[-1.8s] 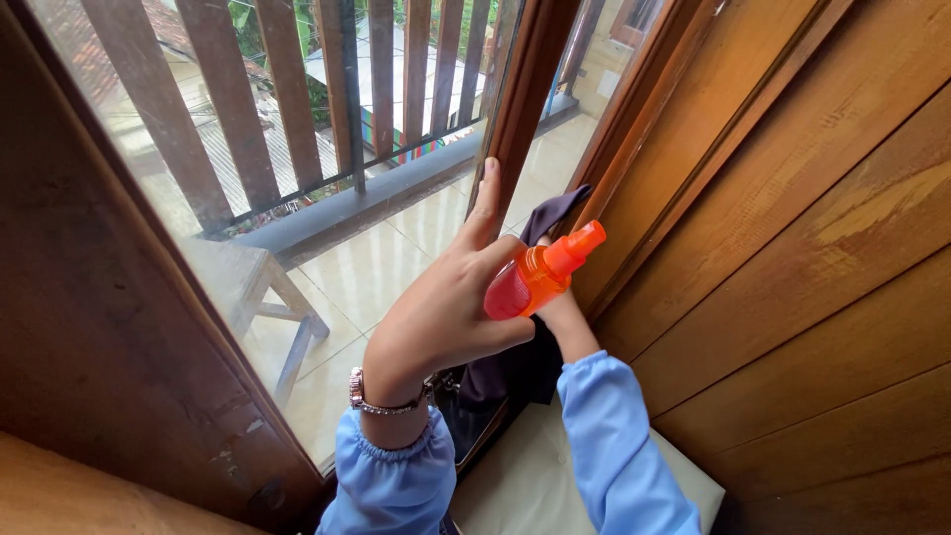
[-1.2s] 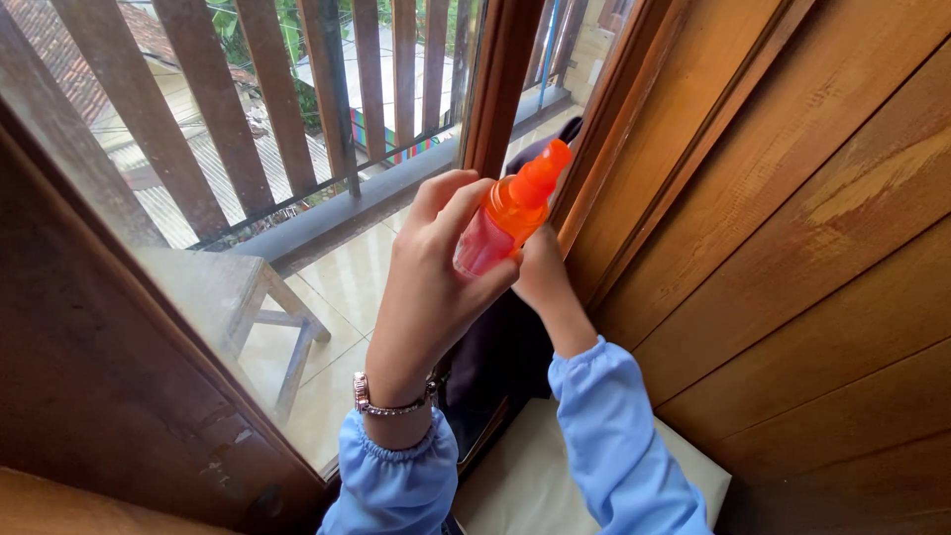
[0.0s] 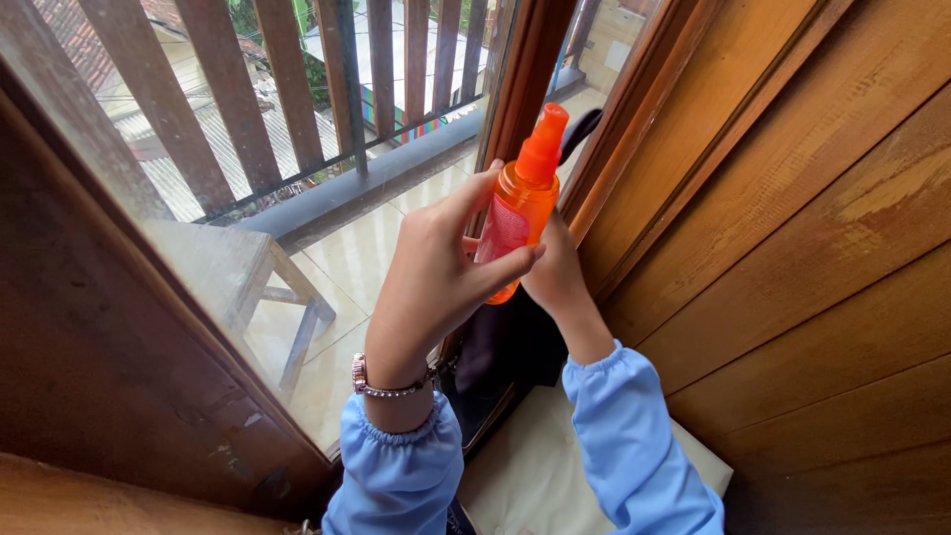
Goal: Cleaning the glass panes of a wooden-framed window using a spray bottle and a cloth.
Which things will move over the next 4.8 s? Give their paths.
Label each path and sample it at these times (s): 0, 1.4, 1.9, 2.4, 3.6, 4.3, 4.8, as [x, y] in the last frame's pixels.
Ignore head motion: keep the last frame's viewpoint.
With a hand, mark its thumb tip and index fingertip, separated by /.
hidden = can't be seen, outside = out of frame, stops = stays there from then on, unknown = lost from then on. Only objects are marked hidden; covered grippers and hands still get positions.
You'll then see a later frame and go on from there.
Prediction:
orange spray bottle: [520, 211] [504, 254] [537, 269] [625, 189] [589, 207] stops
dark purple cloth: [505, 320] [550, 337] [573, 322] [540, 312] [557, 273] [594, 249] [566, 285]
left hand: [538, 250]/[508, 164] [528, 283]/[513, 202] [561, 300]/[542, 223] [655, 185]/[632, 109] [618, 201]/[601, 137] stops
right hand: [504, 224]/[510, 184] [606, 213]/[603, 210] [629, 142]/[629, 126] [599, 111]/[621, 90] [576, 161]/[616, 121] [592, 163]/[624, 130] [603, 157]/[628, 123]

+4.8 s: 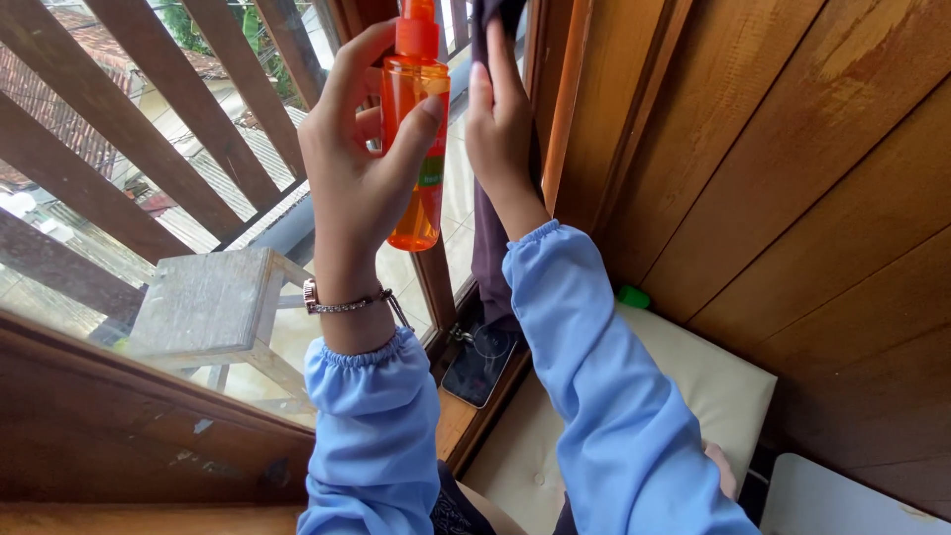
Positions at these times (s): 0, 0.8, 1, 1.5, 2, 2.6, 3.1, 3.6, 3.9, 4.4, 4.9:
orange spray bottle: [415, 126] [386, 116] stops
dark purple cloth: [489, 215] [487, 209] [481, 203] [463, 206] [491, 206] [467, 207] [478, 199] [490, 203] [467, 202] [468, 198] [487, 213]
left hand: [433, 104]/[394, 40] [406, 79]/[370, 25] [420, 77]/[374, 24] [424, 73]/[380, 18] [423, 71]/[379, 22] [427, 74]/[383, 21] [419, 70]/[375, 18] stops
right hand: [482, 67]/[496, 20] [471, 105]/[492, 51] [466, 96]/[486, 34] [429, 68]/outside [482, 108]/[499, 50] [412, 60]/outside [461, 85]/[478, 15] [471, 118]/[495, 56] [415, 67]/outside [447, 74]/outside [479, 123]/[500, 59]

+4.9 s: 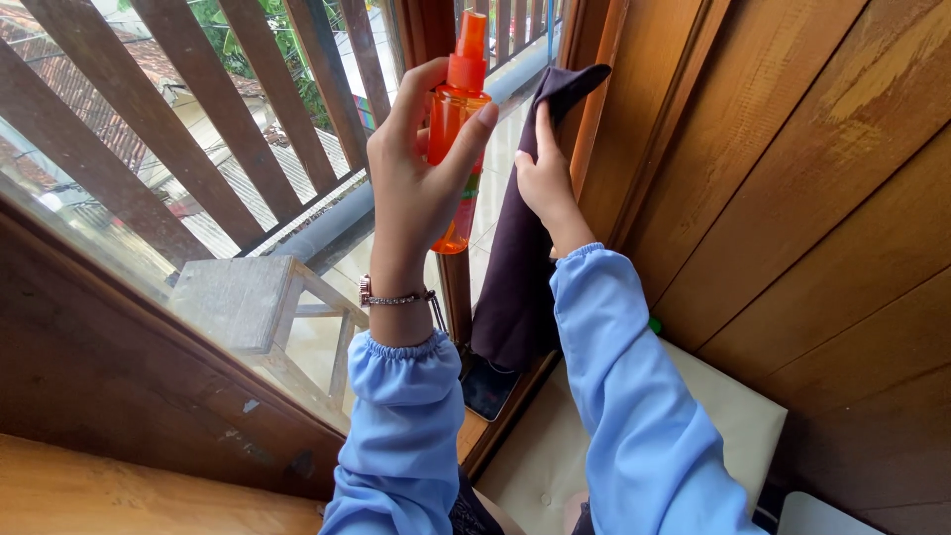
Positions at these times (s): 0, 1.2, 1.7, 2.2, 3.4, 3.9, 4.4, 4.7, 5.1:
dark purple cloth: [519, 235] [517, 227] [517, 233] [511, 215] [515, 216] [514, 217] [517, 226] [516, 232] [513, 215]
right hand: [519, 151]/[544, 94] [515, 139]/[537, 76] [504, 154]/[537, 99] [460, 102]/[487, 22] [513, 126]/[533, 52] [496, 101]/[507, 35] [519, 142]/[540, 78] [517, 158]/[538, 96] [499, 116]/[518, 45]

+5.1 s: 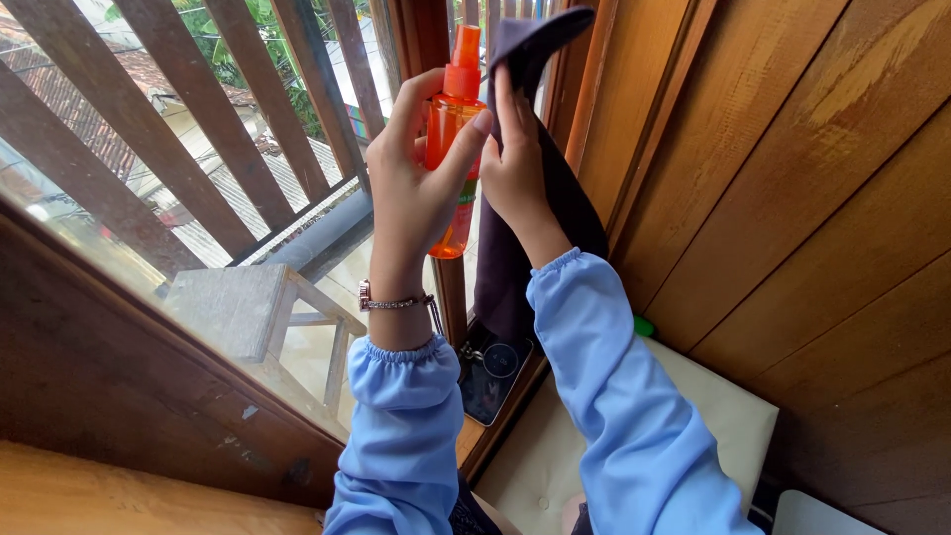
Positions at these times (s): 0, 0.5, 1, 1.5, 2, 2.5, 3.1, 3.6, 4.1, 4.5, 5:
right hand: [489, 131]/[505, 62] [487, 123]/[497, 58] [511, 168]/[534, 109] [488, 130]/[511, 65] [497, 134]/[510, 62] [508, 162]/[533, 104] [468, 115]/[488, 48] [497, 136]/[509, 64] [499, 155]/[521, 88] [468, 113]/[482, 39] [501, 148]/[518, 82]

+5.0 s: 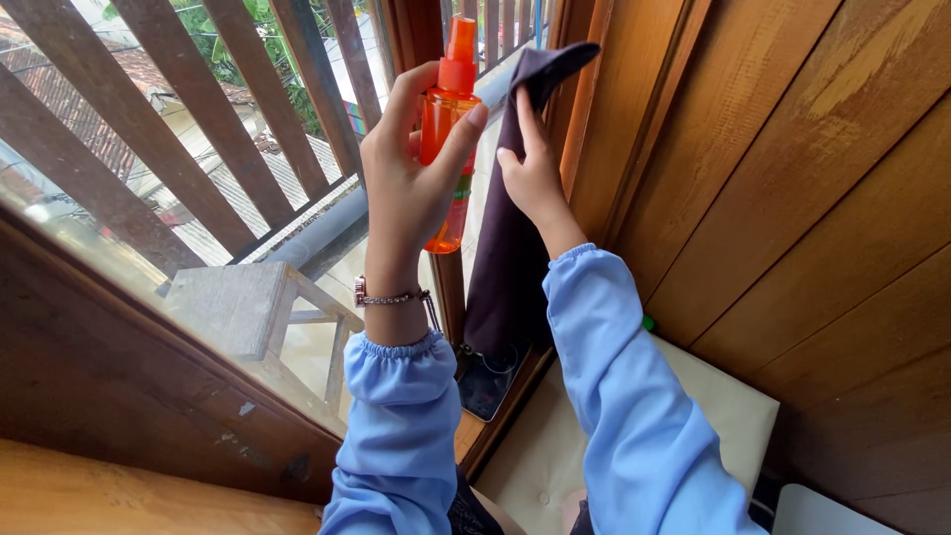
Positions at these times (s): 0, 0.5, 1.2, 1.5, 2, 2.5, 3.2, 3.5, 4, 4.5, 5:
dark purple cloth: [508, 226] [509, 226] [504, 222] [506, 219] [515, 247] [508, 222] [510, 220] [514, 236] [510, 217] [507, 216] [512, 238]
right hand: [502, 146]/[520, 81] [502, 146]/[522, 81] [465, 118]/[484, 41] [501, 131]/[517, 60] [509, 180]/[536, 120] [486, 138]/[512, 56] [504, 144]/[510, 58] [514, 173]/[530, 99] [487, 131]/[500, 43] [490, 135]/[496, 47] [515, 184]/[532, 115]

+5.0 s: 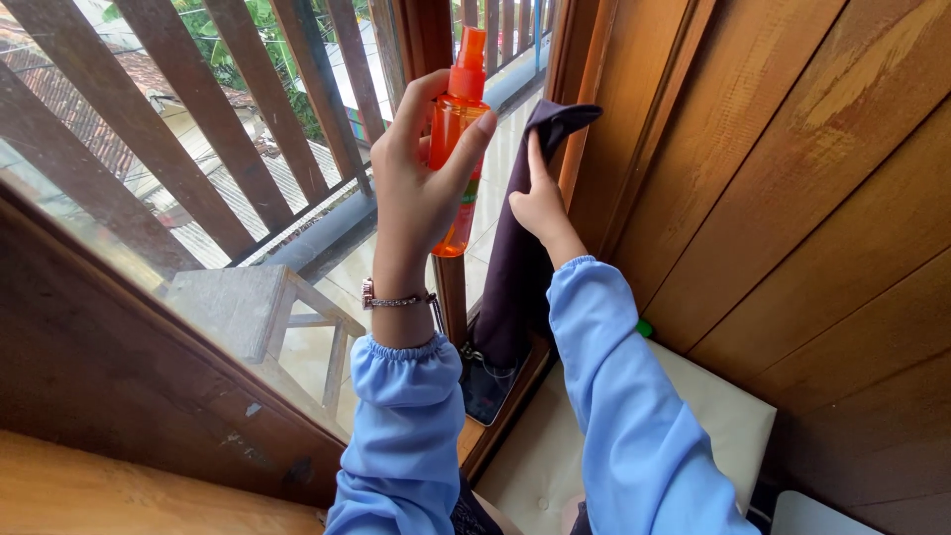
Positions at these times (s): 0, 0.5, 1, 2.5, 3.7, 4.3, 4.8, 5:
dark purple cloth: [514, 245] [512, 218] [507, 217] [513, 221] [514, 216] [513, 222] [514, 244] [512, 229]
right hand: [517, 191]/[534, 124] [500, 144]/[520, 63] [464, 119]/[490, 42] [465, 127]/[491, 50] [487, 135]/[497, 51] [513, 153]/[514, 68] [515, 183]/[533, 120] [512, 159]/[528, 93]

